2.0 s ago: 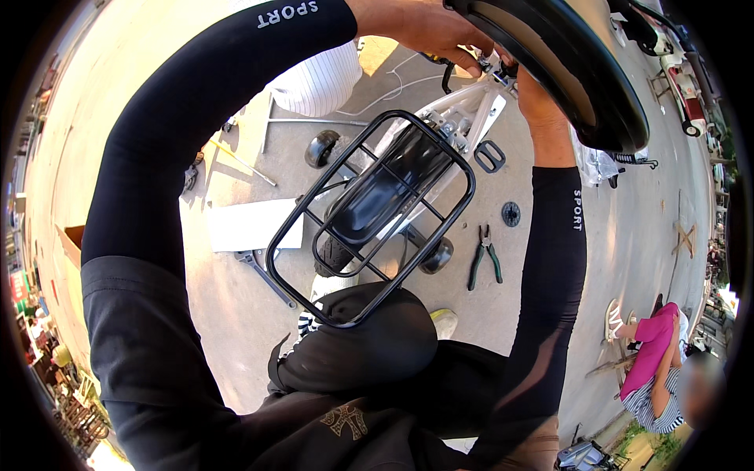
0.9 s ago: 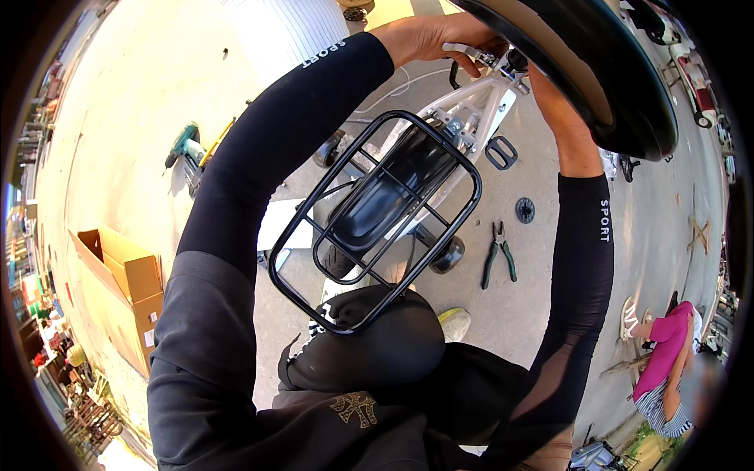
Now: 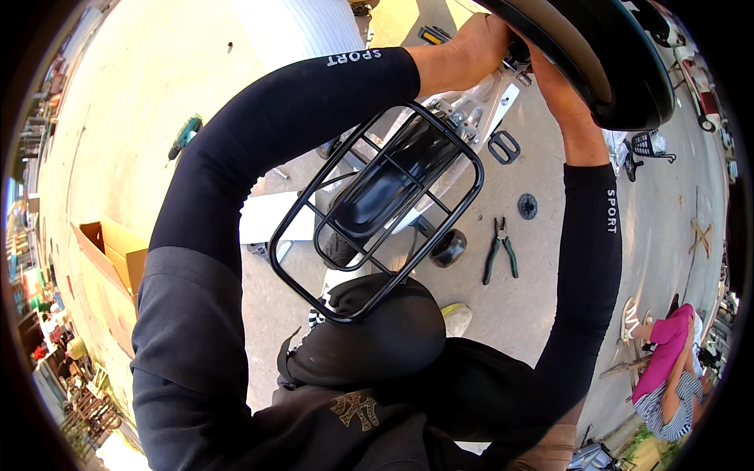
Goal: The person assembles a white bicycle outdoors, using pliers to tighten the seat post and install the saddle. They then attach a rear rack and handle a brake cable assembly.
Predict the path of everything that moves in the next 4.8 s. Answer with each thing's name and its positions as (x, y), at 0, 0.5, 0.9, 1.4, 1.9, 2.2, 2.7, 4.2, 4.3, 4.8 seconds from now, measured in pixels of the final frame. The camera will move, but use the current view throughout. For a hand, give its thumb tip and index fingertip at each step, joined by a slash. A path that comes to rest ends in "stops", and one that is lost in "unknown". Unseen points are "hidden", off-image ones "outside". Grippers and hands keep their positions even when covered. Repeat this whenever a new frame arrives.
brown bicycle saddle with black post: (583, 53) (494, 2) (583, 33) (540, 24) (552, 34) (524, 19) (518, 15) (559, 0) (568, 2) (554, 10)
silver quick-release seat clamp: (516, 67) hidden hidden hidden hidden (573, 108) (573, 108) hidden hidden hidden
left hand: (519, 37)/(523, 25) outside unknown
right hand: (518, 50)/(520, 24) (499, 43)/(506, 15) unknown

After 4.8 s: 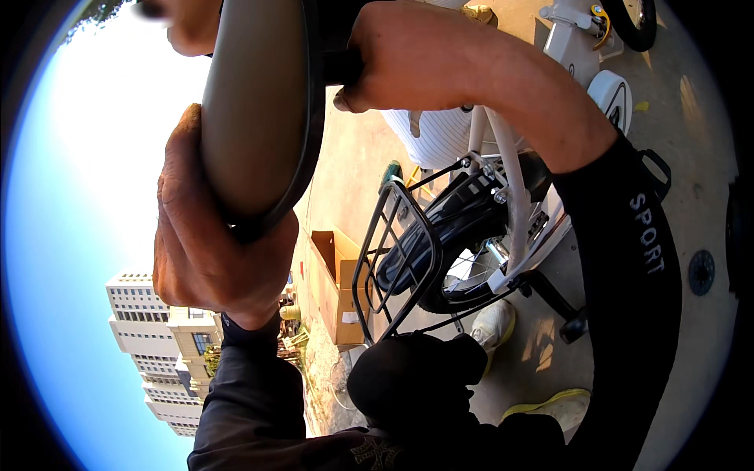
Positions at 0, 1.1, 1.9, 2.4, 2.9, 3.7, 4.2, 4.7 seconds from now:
brown bicycle saddle with black post: (262, 112) (263, 90) (267, 93) (278, 85) (294, 117) stops
silver quick-release seat clamp: hidden hidden hidden hidden (415, 104) (377, 142) (352, 169) (379, 160)
left hand: (246, 147)/(197, 99) (238, 165)/(204, 107) (271, 139)/(200, 114) (248, 152)/(220, 105) (413, 240)/(393, 205) (462, 93)/(464, 64) (406, 56)/outside (445, 32)/(477, 45)
right hand: (376, 81)/(396, 82) (409, 86)/(411, 79) (424, 77)/(428, 84) (408, 76)/(422, 69) (441, 104)/(438, 29) (428, 60)/(434, 36) (387, 84)/(362, 54) (658, 285)/(692, 262)

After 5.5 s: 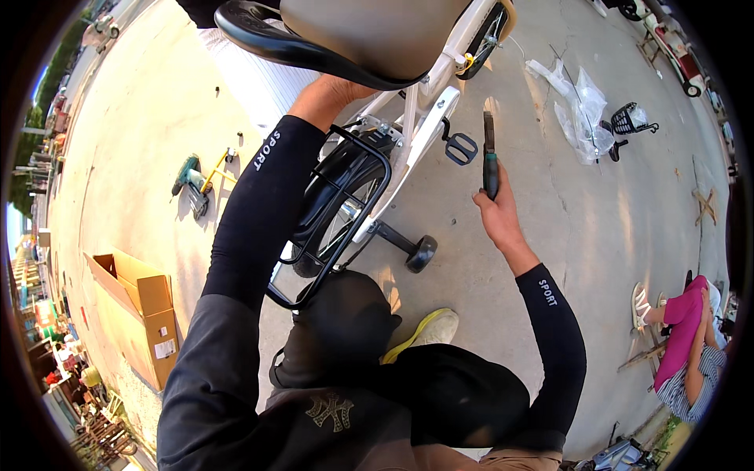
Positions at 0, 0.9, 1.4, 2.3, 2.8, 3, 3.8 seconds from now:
green-handled pliers: (490, 162) (458, 73) (468, 62) (466, 47) (489, 103) (501, 77) (505, 69)
left hand: (425, 55)/(436, 45) (404, 53)/(410, 39) (394, 49)/(398, 32) (420, 51)/(423, 28) (425, 40)/(430, 17) (445, 26)/outside outside
right hand: (478, 194)/(495, 160) (463, 80)/(475, 46) (508, 60)/(475, 35) (478, 64)/(461, 27) (500, 149)/(498, 110) (513, 116)/(512, 80) (519, 108)/(506, 103)

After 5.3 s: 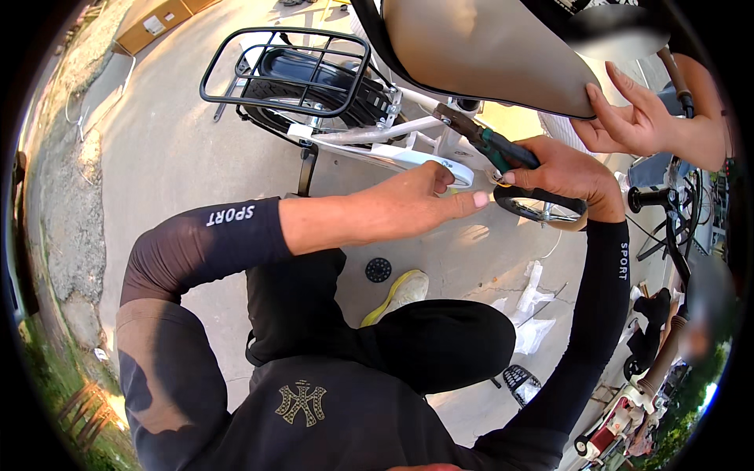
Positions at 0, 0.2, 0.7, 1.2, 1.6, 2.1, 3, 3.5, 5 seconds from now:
green-handled pliers: (483, 138) (485, 136) (497, 127) (503, 133) (479, 134) (502, 131) (501, 128) (486, 138) (499, 132)
left hand: (480, 196)/(441, 188) (524, 127)/(525, 152) (528, 114)/(541, 136) (534, 133)/(532, 148) (510, 149)/(496, 155) (534, 124)/(549, 152) (532, 123)/(542, 144) (509, 157)/(488, 165) (532, 136)/(536, 154)
right hand: (505, 179)/(514, 172) (516, 184)/(517, 166) (561, 144)/(572, 110) (546, 162)/(562, 143) (506, 154)/(532, 149) (556, 148)/(578, 134) (554, 145)/(578, 128) (493, 161)/(519, 161) (551, 149)/(567, 146)

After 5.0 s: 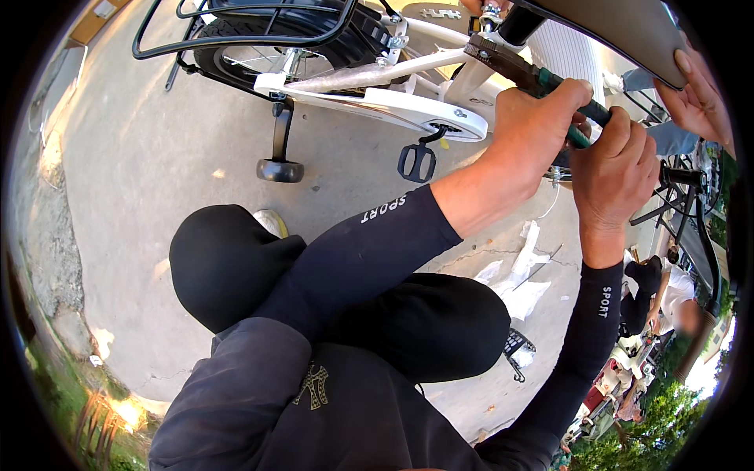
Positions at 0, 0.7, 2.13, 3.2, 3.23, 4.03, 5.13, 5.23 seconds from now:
green-handled pliers: (533, 78) (548, 75) (529, 83) (550, 78) (549, 77) (497, 84) (515, 85) (510, 85)
left hand: (583, 89)/(581, 111) (587, 67)/(586, 94) (578, 100)/(567, 120) (614, 83)/(606, 107) (612, 87)/(604, 111) (536, 113)/(497, 100) (562, 116)/(532, 113) (554, 117)/(522, 110)
right hand: (590, 108)/(613, 108) (629, 123)/(646, 86) (576, 127)/(603, 124) (612, 117)/(629, 104) (610, 120)/(627, 108) (493, 114)/(528, 108) (533, 125)/(563, 119) (522, 124)/(553, 119)

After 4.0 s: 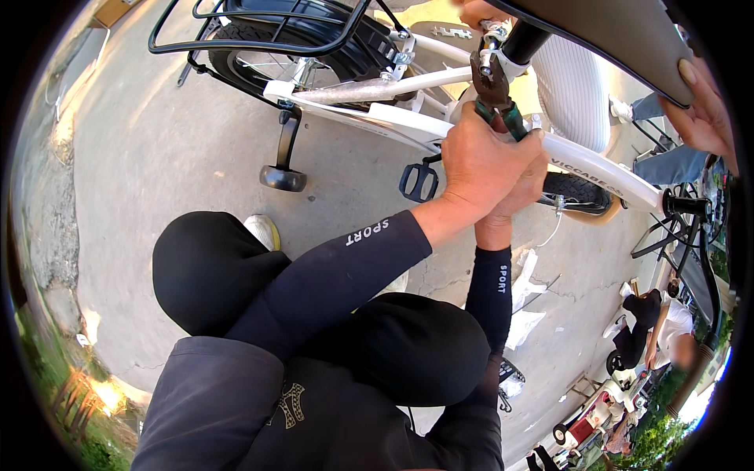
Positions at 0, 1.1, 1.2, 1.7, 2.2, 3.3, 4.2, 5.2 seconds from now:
green-handled pliers: (497, 104) (514, 106) (509, 106) (531, 132) (443, 262) (433, 259) stops
silver quick-release seat clamp: (492, 45) (492, 45) (492, 45) (492, 45) (492, 45) (488, 48) (477, 50) (491, 49)
left hand: (538, 136)/(499, 122) (563, 140)/(534, 136) (555, 140)/(524, 133) (587, 198)/(572, 185) (475, 119)/(464, 114) outside/(504, 10) outside/(522, 1) (467, 42)/(456, 39)
right hand: (496, 137)/(531, 131) (535, 148)/(565, 143) (524, 148)/(555, 143) (555, 203)/(599, 170) (471, 244)/(480, 243) (524, 13)/(501, 14) (533, 27)/(511, 19) (495, 11)/(469, 8)

